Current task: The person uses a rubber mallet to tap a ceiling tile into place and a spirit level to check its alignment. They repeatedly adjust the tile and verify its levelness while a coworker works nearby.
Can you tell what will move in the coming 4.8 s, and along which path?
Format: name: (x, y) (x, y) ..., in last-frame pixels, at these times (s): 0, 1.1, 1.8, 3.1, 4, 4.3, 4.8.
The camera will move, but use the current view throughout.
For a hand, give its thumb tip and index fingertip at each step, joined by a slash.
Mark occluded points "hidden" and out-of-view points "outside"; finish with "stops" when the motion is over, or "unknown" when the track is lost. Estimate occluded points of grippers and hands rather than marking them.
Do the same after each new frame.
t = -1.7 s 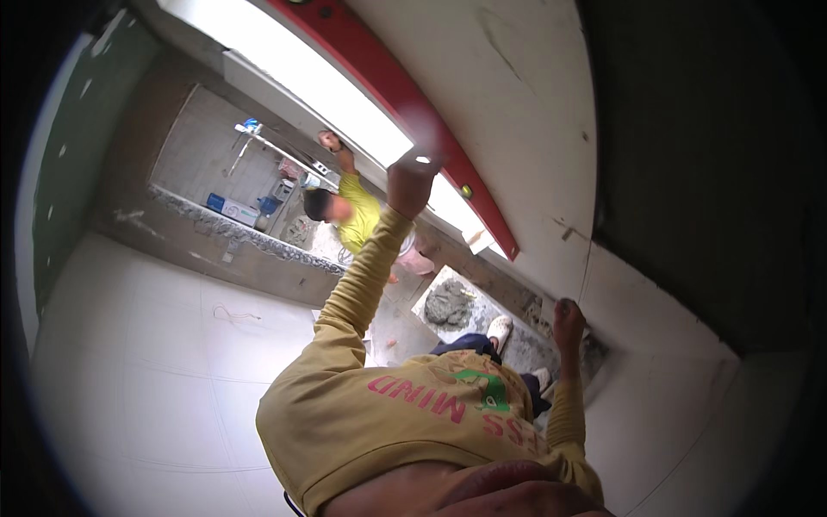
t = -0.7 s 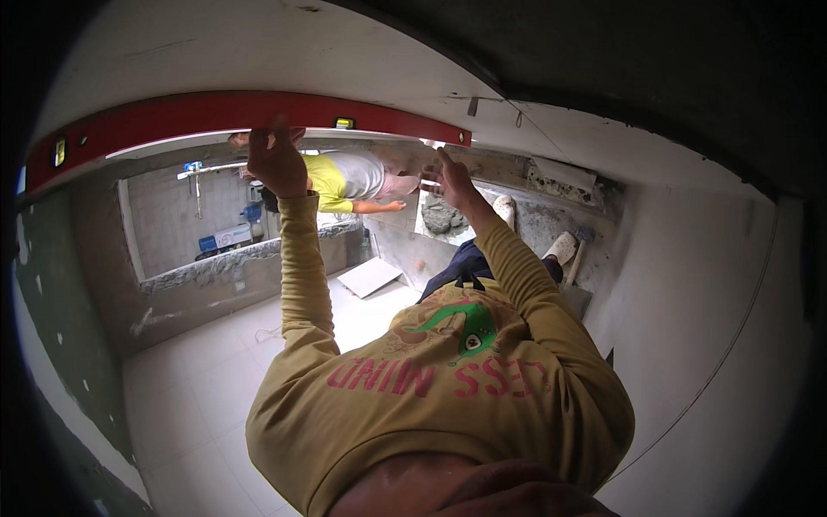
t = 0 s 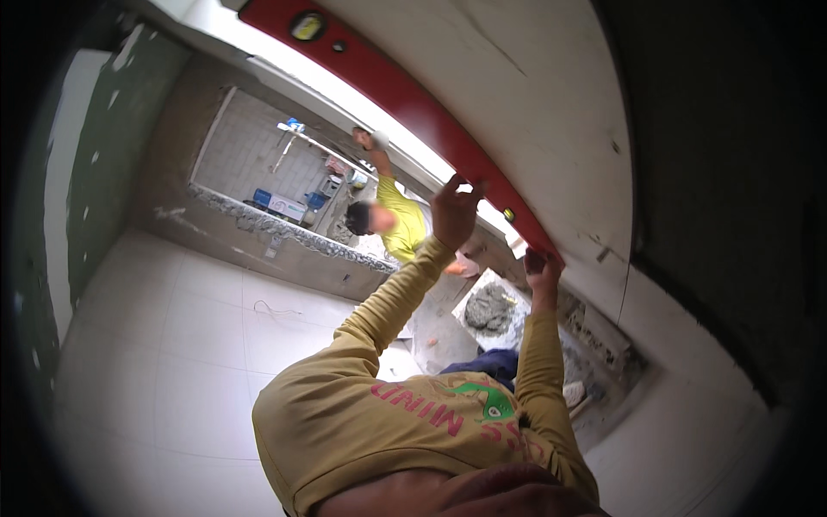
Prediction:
red spirit level: (437, 129) (481, 253) (655, 455) (616, 406) stops
rubber mallet with wooden handle: (576, 412) (576, 412) (576, 412) (590, 399) (577, 366) (598, 255) (603, 177)
left hand: (485, 186)/(478, 180) (506, 301)/(505, 291) (543, 370)/(552, 363) (530, 332)/(529, 329) (534, 252)/(497, 192) (586, 181)/(481, 118) (591, 195)/(489, 122)
right hand: (548, 246)/(539, 241) (465, 327)/(529, 310) (631, 440)/(646, 448) (574, 406)/(575, 412) (573, 377)/(578, 388) (601, 285)/(639, 282) (593, 217)/(636, 199)

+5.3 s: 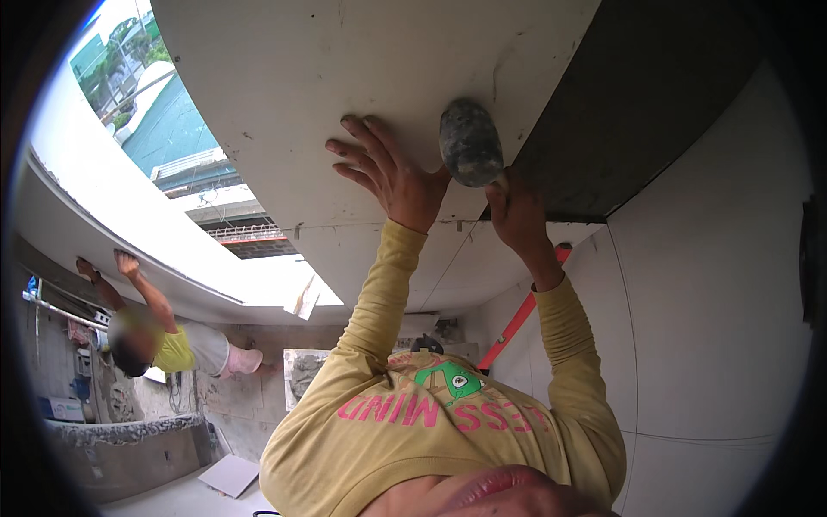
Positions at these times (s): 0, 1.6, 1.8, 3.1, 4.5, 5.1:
rubber mallet with wooden handle: (483, 163) (545, 44) (496, 14) (290, 138) (360, 150) (449, 136)
left hand: (455, 151)/(360, 121) (495, 99)/(384, 28) (451, 82)/(318, 41) (421, 197)/(349, 169) (419, 181)/(341, 173) (454, 182)/(354, 169)
right hand: (483, 188)/(494, 181) (532, 67)/(522, 93) (506, 67)/(499, 93) (428, 123)/(446, 118) (422, 152)/(440, 151) (480, 166)/(491, 165)

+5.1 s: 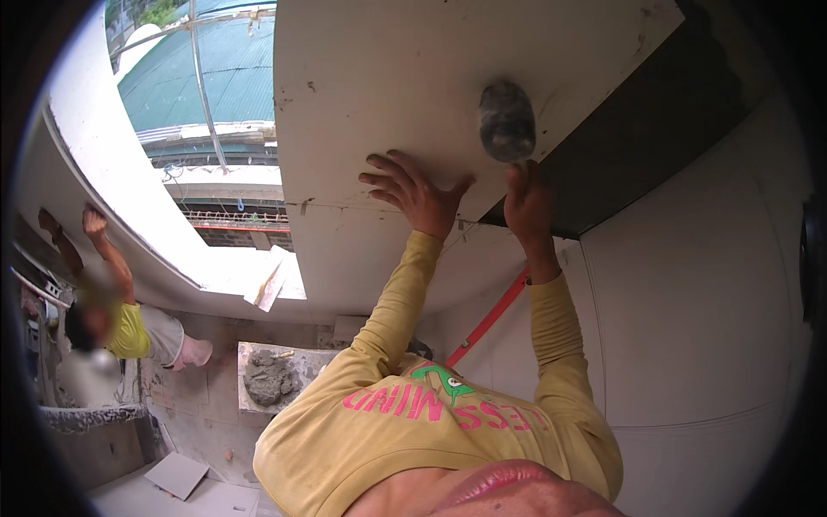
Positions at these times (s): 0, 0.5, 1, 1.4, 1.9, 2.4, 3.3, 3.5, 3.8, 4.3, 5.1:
rubber mallet with wooden handle: (513, 143) (624, 180) (601, 89) (514, 76) outside (605, 8) (559, 164) (559, 188) (561, 183) (534, 141) (483, 132)
left hand: (469, 185)/(385, 155) (469, 178)/(384, 154) (469, 176)/(383, 151) (457, 158)/(362, 136) (462, 162)/(372, 130) (460, 159)/(375, 118) (495, 78)/outside unknown
right hand: (510, 174)/(513, 175) (610, 155)/(579, 162) (588, 110)/(570, 137) (502, 68)/(507, 70) (476, 6)/(482, 38) (591, 32)/(568, 56) (611, 71)/(582, 96) (605, 78)/(578, 98) (599, 75)/(575, 99) (513, 160)/(512, 153) (485, 155)/(483, 165)

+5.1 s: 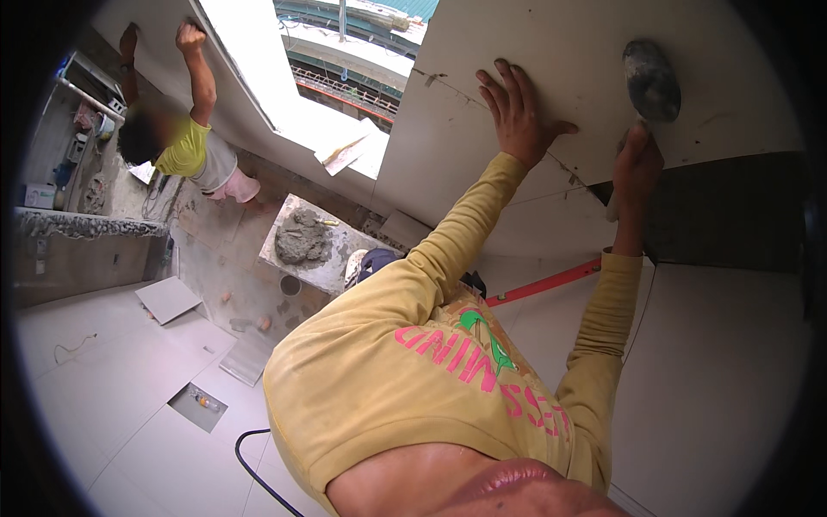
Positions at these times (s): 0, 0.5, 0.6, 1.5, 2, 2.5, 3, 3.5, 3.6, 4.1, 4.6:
rubber mallet with wooden handle: (646, 107) (652, 139) (648, 129) (652, 145) (655, 188) (640, 136) (659, 152) (606, 168) (578, 169) (605, 112) (625, 159)
left hand: (574, 131)/(510, 68) (567, 145)/(504, 88) (567, 145)/(505, 87) (564, 143)/(499, 88) (566, 154)/(499, 99) (563, 153)/(496, 99) (561, 153)/(492, 106) (559, 152)/(497, 110) (560, 150)/(499, 109) (564, 157)/(498, 106) (565, 159)/(500, 113)
right hand: (640, 128)/(628, 137) (633, 158)/(635, 155) (632, 151)/(629, 155) (637, 163)/(644, 156) (641, 169)/(649, 163) (631, 153)/(633, 158) (645, 159)/(653, 157) (598, 171)/(614, 172) (587, 167)/(608, 168) (598, 137)/(615, 145) (616, 179)/(636, 173)

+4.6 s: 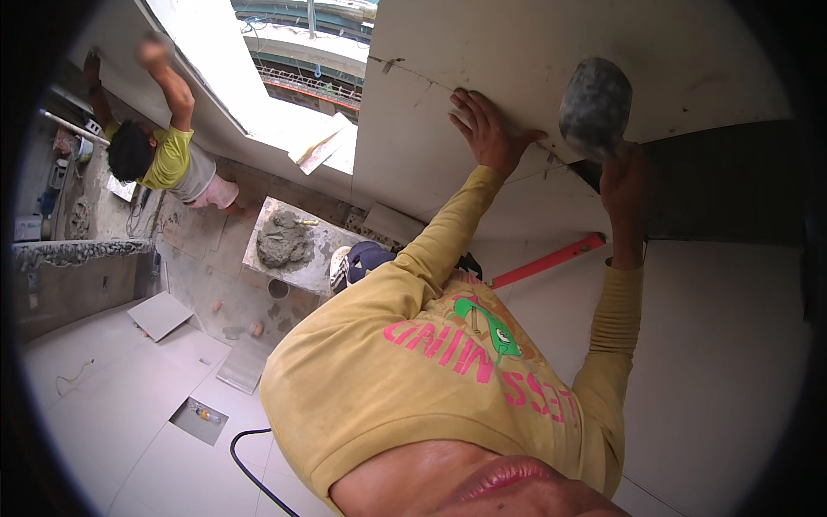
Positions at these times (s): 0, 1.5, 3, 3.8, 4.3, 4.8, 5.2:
rubber mallet with wooden handle: (605, 132) (513, 117) (584, 42) (613, 99) (568, 38) (625, 73) (519, 251)
left hand: (541, 137)/(468, 94) (523, 136)/(465, 90) (533, 85)/(453, 19) (532, 85)/(453, 19) (534, 81)/(453, 17) (536, 83)/(451, 18) (476, 104)/(426, 67)
right hand: (596, 155)/(618, 147) (524, 113)/(554, 101) (572, 70)/(576, 69) (568, 62)/(575, 58) (555, 66)/(559, 80) (596, 88)/(591, 111) (512, 262)/(505, 269)

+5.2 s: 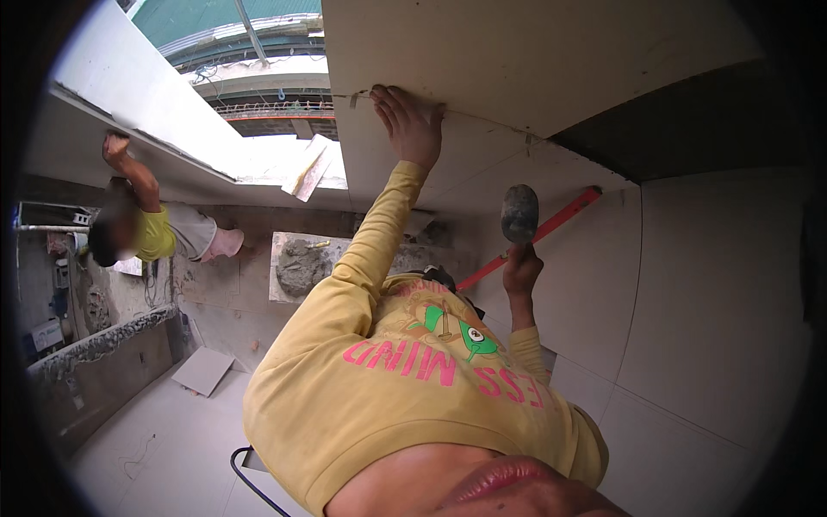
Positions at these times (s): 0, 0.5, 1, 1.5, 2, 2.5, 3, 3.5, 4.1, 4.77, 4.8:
rubber mallet with wooden handle: (521, 230) (526, 248) (519, 237) (509, 232) (509, 239) (478, 234) (444, 244) (434, 256) (430, 266) (441, 286) (443, 285)
left hand: (445, 107)/(387, 87) (469, 103)/(420, 96) (497, 127)/(455, 108) (472, 121)/(476, 118) (411, 95)/(418, 93) (422, 107)/(426, 96) (339, 121)/(303, 93) (330, 126)/(324, 98) (339, 121)/(336, 89) (331, 125)/(322, 98) (329, 127)/(317, 102)
right hand: (517, 243)/(513, 248) (526, 262)/(521, 270) (521, 247)/(516, 251) (513, 246)/(509, 250) (511, 252)/(507, 260) (478, 250)/(479, 258) (443, 263)/(447, 263) (430, 272)/(439, 275) (430, 281)/(437, 285) (450, 299)/(460, 298) (453, 300)/(462, 298)

